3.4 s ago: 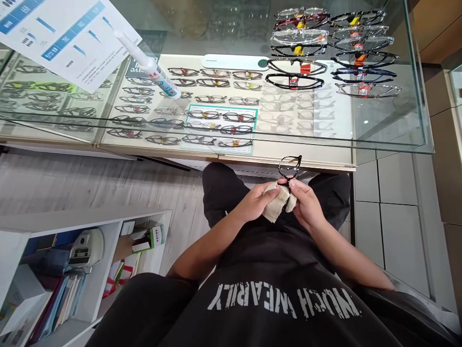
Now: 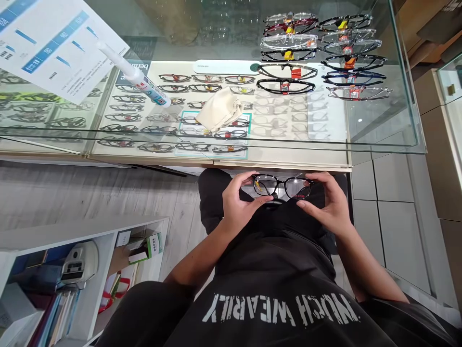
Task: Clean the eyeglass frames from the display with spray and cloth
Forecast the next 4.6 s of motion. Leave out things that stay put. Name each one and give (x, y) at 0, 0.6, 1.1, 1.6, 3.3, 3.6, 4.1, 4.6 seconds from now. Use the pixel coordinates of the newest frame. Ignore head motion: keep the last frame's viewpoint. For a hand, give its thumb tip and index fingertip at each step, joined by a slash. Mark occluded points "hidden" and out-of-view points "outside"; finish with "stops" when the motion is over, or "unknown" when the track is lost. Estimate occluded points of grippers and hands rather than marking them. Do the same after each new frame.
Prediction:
black eyeglasses with yellow tag: (282, 185) (280, 184) (282, 184) (284, 186) outside outside outside outside
left hand: (274, 197)/(255, 173) (272, 198)/(255, 172) (276, 200)/(255, 176) (278, 202)/(256, 178) (299, 86)/outside outside outside outside

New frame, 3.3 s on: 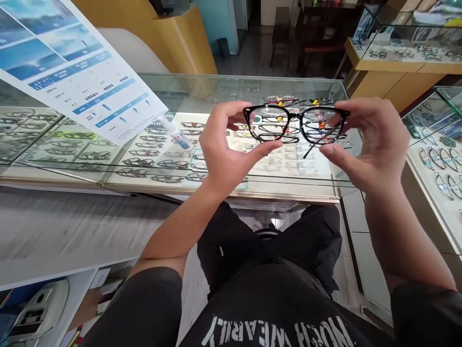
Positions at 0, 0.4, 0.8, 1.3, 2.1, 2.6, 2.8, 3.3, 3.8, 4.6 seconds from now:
black eyeglasses with yellow tag: (295, 120) (294, 65) (283, 53) (280, 58) (279, 60) (279, 57) (278, 50) (279, 58) (281, 66) (283, 62)
left hand: (283, 156)/(249, 109) (282, 100)/(253, 54) (276, 80)/(253, 48) (275, 86)/(248, 50) (271, 87)/(246, 41) (271, 91)/(237, 36) (269, 86)/(240, 36) (274, 84)/(239, 38) (278, 93)/(242, 38) (277, 88)/(252, 42)

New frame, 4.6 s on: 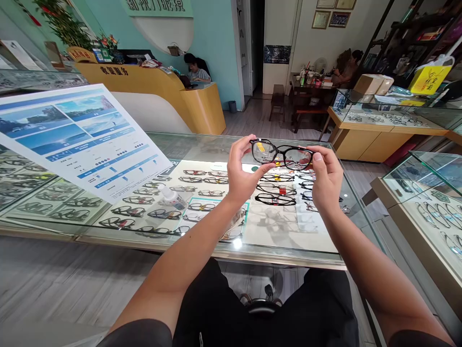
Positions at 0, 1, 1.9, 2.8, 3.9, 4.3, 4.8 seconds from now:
black eyeglasses with yellow tag: (280, 152) (285, 156) (284, 159) (299, 154) (325, 138) (325, 151) (315, 155)
left hand: (275, 171)/(254, 137) (278, 171)/(261, 141) (280, 170)/(261, 140) (299, 164)/(296, 166) (317, 139)/(314, 140) (313, 151)/(313, 151) (316, 153)/(316, 152)
right hand: (315, 154)/(307, 150) (317, 157)/(308, 149) (312, 157)/(306, 152) (304, 155)/(301, 156) (351, 151)/(353, 137) (353, 154)/(353, 141) (348, 156)/(344, 143)

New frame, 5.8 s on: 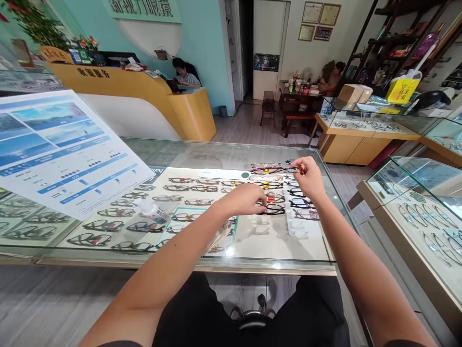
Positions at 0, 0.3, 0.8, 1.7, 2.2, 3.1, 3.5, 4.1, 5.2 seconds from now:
black eyeglasses with red tag: (267, 209) (270, 208) (267, 175) (267, 175) (265, 172) (267, 173) (268, 174) (268, 174) (258, 175)
left hand: (265, 209)/(264, 211) (270, 207)/(267, 208) (266, 173)/(263, 177) (265, 172)/(265, 175) (263, 170)/(263, 174) (266, 172)/(263, 176) (266, 173)/(264, 177) (267, 173)/(266, 177) (256, 173)/(253, 180)
right hand: (296, 175)/(291, 168) (290, 176)/(293, 164) (281, 180)/(286, 170) (282, 178)/(282, 182) (284, 178)/(285, 183) (280, 181)/(278, 184) (269, 182)/(271, 181) stops

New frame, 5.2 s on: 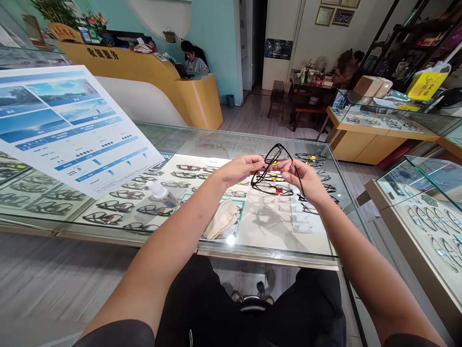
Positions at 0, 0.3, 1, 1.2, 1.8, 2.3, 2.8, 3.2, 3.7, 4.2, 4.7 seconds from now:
black eyeglasses with red tag: (269, 166) (269, 166) (268, 160) (268, 160) (270, 163) (274, 165) (279, 166) (274, 162) (270, 157) (265, 153) (269, 159)
left hand: (268, 163)/(264, 170) (271, 165)/(267, 172) (268, 157)/(269, 163) (268, 157)/(268, 163) (271, 161)/(268, 167) (274, 163)/(271, 169) (279, 165)/(275, 169) (274, 159)/(272, 164) (270, 153)/(269, 159) (265, 149)/(265, 156) (270, 155)/(268, 163)
right hand: (280, 174)/(284, 174) (296, 161)/(285, 173) (273, 183)/(277, 181) (270, 186)/(275, 182) (269, 186)/(273, 181) (274, 177)/(278, 178) (280, 173)/(289, 175) (283, 174)/(293, 168) (277, 186)/(280, 181) (280, 190)/(263, 188) (291, 176)/(283, 177)

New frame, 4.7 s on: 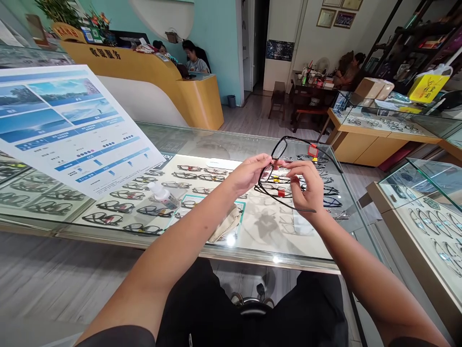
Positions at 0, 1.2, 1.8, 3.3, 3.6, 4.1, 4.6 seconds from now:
black eyeglasses with red tag: (273, 161) (274, 164) (279, 165) (289, 169) (287, 171) (285, 174) (284, 174)
left hand: (274, 157)/(272, 165) (275, 161)/(271, 168) (279, 164)/(277, 168) (287, 172)/(286, 166) (281, 165)/(280, 161) stops
right hand: (295, 179)/(287, 180) (292, 178)/(284, 178) (280, 180)/(280, 177) (280, 177)/(279, 176) (279, 181)/(277, 178) (278, 186)/(273, 181) (277, 186)/(272, 182)

